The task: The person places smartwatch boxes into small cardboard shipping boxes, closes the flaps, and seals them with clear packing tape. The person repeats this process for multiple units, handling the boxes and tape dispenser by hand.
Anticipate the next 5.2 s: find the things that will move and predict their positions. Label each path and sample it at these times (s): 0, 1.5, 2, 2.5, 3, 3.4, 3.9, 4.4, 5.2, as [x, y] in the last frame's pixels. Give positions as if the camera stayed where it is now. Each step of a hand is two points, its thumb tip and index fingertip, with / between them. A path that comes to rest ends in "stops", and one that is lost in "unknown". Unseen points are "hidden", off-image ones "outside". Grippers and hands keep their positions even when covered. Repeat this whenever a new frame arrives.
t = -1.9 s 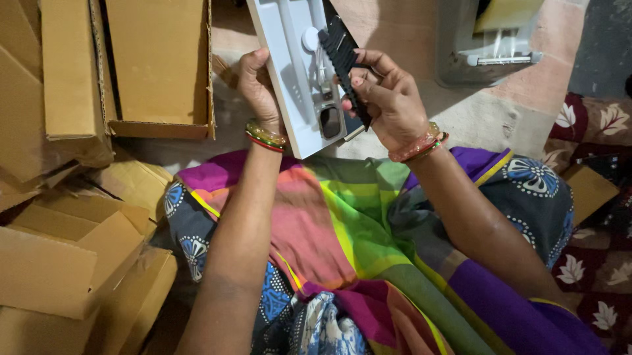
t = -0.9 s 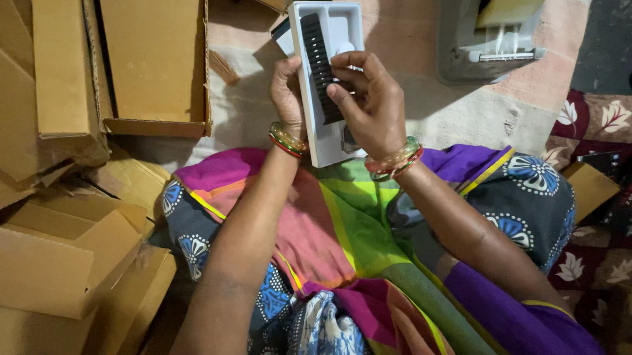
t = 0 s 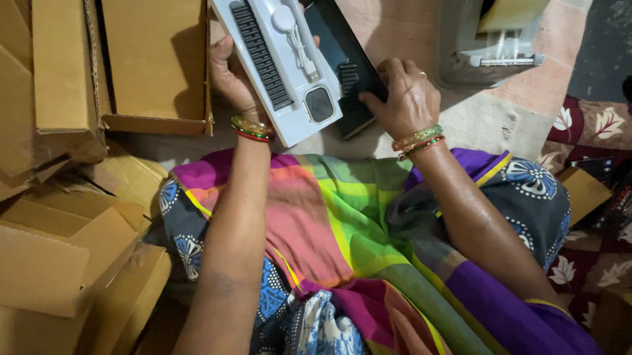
white plastic watch tray: [276, 61] [327, 64] [332, 73] [333, 73] [304, 67] [336, 74] [304, 64] [315, 64] [276, 63]
black ribbed watch strap: [261, 55] [321, 98] [321, 102] [322, 105] [297, 96] [325, 106] [296, 92] [304, 94] [271, 91]
black watch strap with buckle: [348, 77] [298, 52] [314, 51] [315, 53] [280, 44] [315, 56] [276, 40] [292, 41] [249, 41]
white charging cable: [295, 41] [344, 48] [344, 58] [355, 56] [398, 31] [358, 44] [320, 45] [333, 49] [294, 43]
smartwatch body: [318, 105] hidden [354, 130] [354, 131] [336, 118] [359, 132] [338, 115] [336, 128] [393, 90]
left hand: [222, 41]/outside [280, 41]/[300, 42] [290, 47]/[306, 39] [292, 47]/[316, 36] [255, 43]/[301, 21] [290, 46]/[312, 43] [251, 41]/[276, 33] [263, 38]/[282, 40] [218, 35]/outside
right hand: [368, 92]/[384, 70] [327, 93]/[329, 79] [345, 78]/[360, 65] [363, 67]/[365, 66] [408, 42]/[398, 49] [365, 61]/[366, 61] [330, 151]/[329, 99] [331, 155]/[338, 105] [470, 30]/[384, 52]

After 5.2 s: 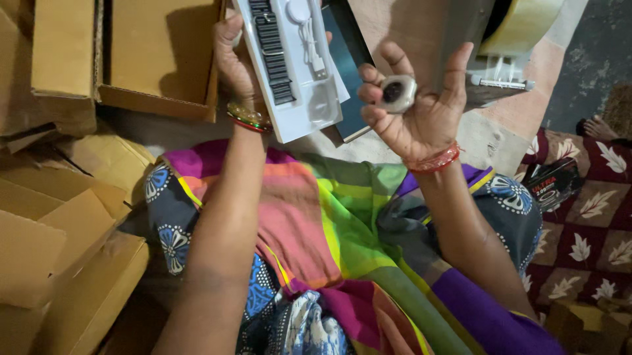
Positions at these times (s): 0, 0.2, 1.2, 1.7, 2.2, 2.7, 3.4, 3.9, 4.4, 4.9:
white plastic watch tray: [286, 54] [289, 54] [293, 55] [293, 56] [282, 54] [263, 50] [279, 56] [280, 59] [309, 63] [283, 60]
black ribbed watch strap: [278, 81] [279, 81] [282, 81] [284, 81] [272, 79] [256, 75] [270, 81] [271, 84] [297, 89] [271, 86]
black watch strap with buckle: [266, 27] [267, 25] [272, 26] [273, 25] [259, 25] [238, 24] [255, 29] [257, 33] [287, 35] [259, 35]
white charging cable: [307, 36] [308, 36] [313, 38] [315, 36] [304, 32] [283, 26] [297, 32] [298, 37] [330, 38] [309, 45]
smartwatch body: [396, 94] [396, 97] [377, 91] [329, 105] [318, 100] [303, 92] [314, 100] [313, 104] [333, 119] [318, 107]
white folded paper leaflet: [341, 87] [341, 87] [341, 87] [341, 87] [341, 87] [337, 63] [346, 49] [357, 49] [306, 54] [288, 52]
black smartwatch box lid: [350, 67] [350, 67] [350, 67] [350, 67] [350, 67] [355, 65] [371, 53] [371, 53] [371, 53] [373, 62]
left hand: [233, 17]/outside [233, 15]/outside [239, 19]/outside [237, 18]/[280, 4] [215, 18]/outside [188, 16]/outside [213, 17]/[236, 12] [219, 19]/outside [257, 30]/[295, 17] [224, 25]/outside
right hand: [470, 47]/[392, 57] [474, 52]/[379, 38] [387, 86]/[374, 61] [337, 102]/[346, 86] [359, 79]/[377, 69] [401, 88]/[412, 79] [355, 89]/[368, 65] [362, 85]/[372, 69] [324, 102]/[336, 75] [395, 92]/[420, 66]

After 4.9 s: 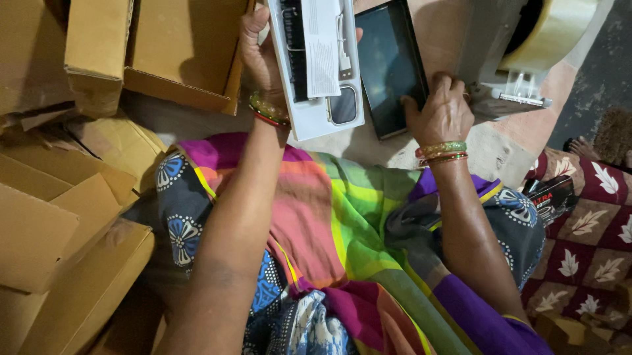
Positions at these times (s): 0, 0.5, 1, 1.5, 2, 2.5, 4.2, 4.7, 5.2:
white plastic watch tray: [314, 54] [316, 52] [320, 51] [315, 68] [316, 76] [325, 76] hidden hidden hidden
black ribbed watch strap: [298, 79] [307, 78] [312, 77] hidden hidden hidden hidden hidden hidden
black smartwatch box lid: [390, 67] [391, 64] [367, 68] [347, 72] [342, 76] [352, 73] [445, 38] [444, 37] [576, 56]
small brown cardboard shipping box: hidden hidden hidden hidden hidden hidden outside [360, 13] [391, 42]
left hand: [260, 12]/outside [270, 13]/outside [274, 12]/[287, 15] [288, 29]/[307, 9] [320, 20]/[350, 26] [316, 12]/[357, 15] outside unknown
right hand: [409, 98]/[437, 75] [426, 85]/[424, 84] [368, 108]/[383, 82] [332, 124]/[369, 62] [326, 122]/[356, 60] [333, 121]/[368, 51] [459, 72]/[462, 59] [460, 73]/[472, 51] [614, 107]/outside

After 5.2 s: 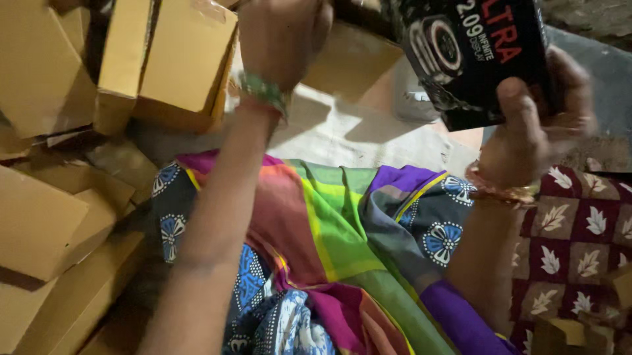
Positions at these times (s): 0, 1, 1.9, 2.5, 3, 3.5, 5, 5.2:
black smartwatch box lid: [474, 54] [419, 55] [395, 83] [341, 72] [341, 71] hidden hidden hidden
small brown cardboard shipping box: [346, 61] [331, 101] [339, 105] [323, 92] [322, 90] [318, 91] [325, 90] [326, 90]
left hand: [324, 19]/[312, 19] [320, 62]/[316, 63] [331, 78]/[351, 55] [306, 50]/[317, 41] [313, 50]/[305, 30] [313, 62]/[313, 35] [331, 85]/[330, 69] [332, 89]/[327, 71]
right hand: [506, 84]/[538, 61] [480, 83]/[493, 53] [406, 87]/[414, 33] [384, 72]/[391, 43] [370, 68]/[368, 48] [358, 72]/[364, 49] [351, 99]/[352, 78] [418, 84]/[434, 68]

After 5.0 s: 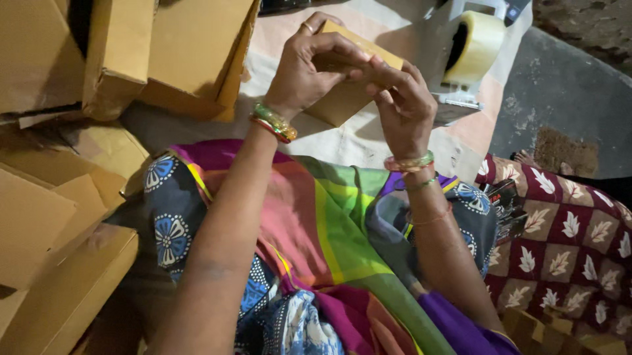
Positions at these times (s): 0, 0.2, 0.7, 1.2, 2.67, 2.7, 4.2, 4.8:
small brown cardboard shipping box: [351, 79] [353, 78] [353, 79] [348, 75] [339, 89] [339, 88] [327, 82] [358, 104]
strip of clear tape: hidden hidden [461, 96] [450, 118] [370, 65] [372, 64] hidden hidden
left hand: [358, 74]/[362, 56] [358, 78]/[358, 58] [359, 76]/[361, 58] [350, 69]/[356, 51] [366, 69]/[367, 46] [364, 68]/[367, 46] [328, 56]/[321, 36] [317, 95]/[306, 96]
right hand: [375, 91]/[382, 68] [443, 81]/[460, 66] [479, 99]/[471, 93] [452, 128]/[450, 130] [362, 65]/[383, 42] [362, 67]/[399, 33] [335, 72]/[344, 55] [418, 91]/[423, 93]

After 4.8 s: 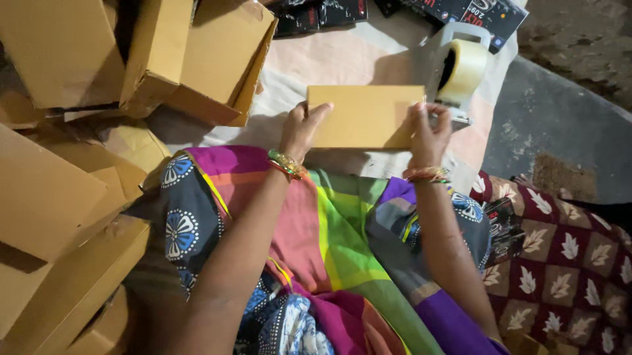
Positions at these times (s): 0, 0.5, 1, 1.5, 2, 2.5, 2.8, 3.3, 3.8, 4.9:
small brown cardboard shipping box: [365, 116] [339, 125] [340, 124] [346, 131] [340, 129] [354, 92] [348, 92] [355, 95] [352, 102] [424, 129]
left hand: [327, 107]/[318, 108] [314, 107]/[289, 88] [310, 116]/[284, 103] [325, 115]/[290, 102] [308, 111]/[299, 106] [271, 74]/[285, 64] [295, 77]/[285, 68] [322, 83]/[298, 67] [327, 87]/[301, 73] [303, 92]/[308, 91]
right hand: [422, 105]/[427, 107] [344, 134]/[379, 108] [329, 140]/[353, 107] [335, 138]/[368, 109] [354, 136]/[389, 113] [462, 114]/[433, 99] [370, 118]/[392, 97] [322, 119]/[342, 81] [372, 107]/[403, 90] [470, 151]/[502, 133]

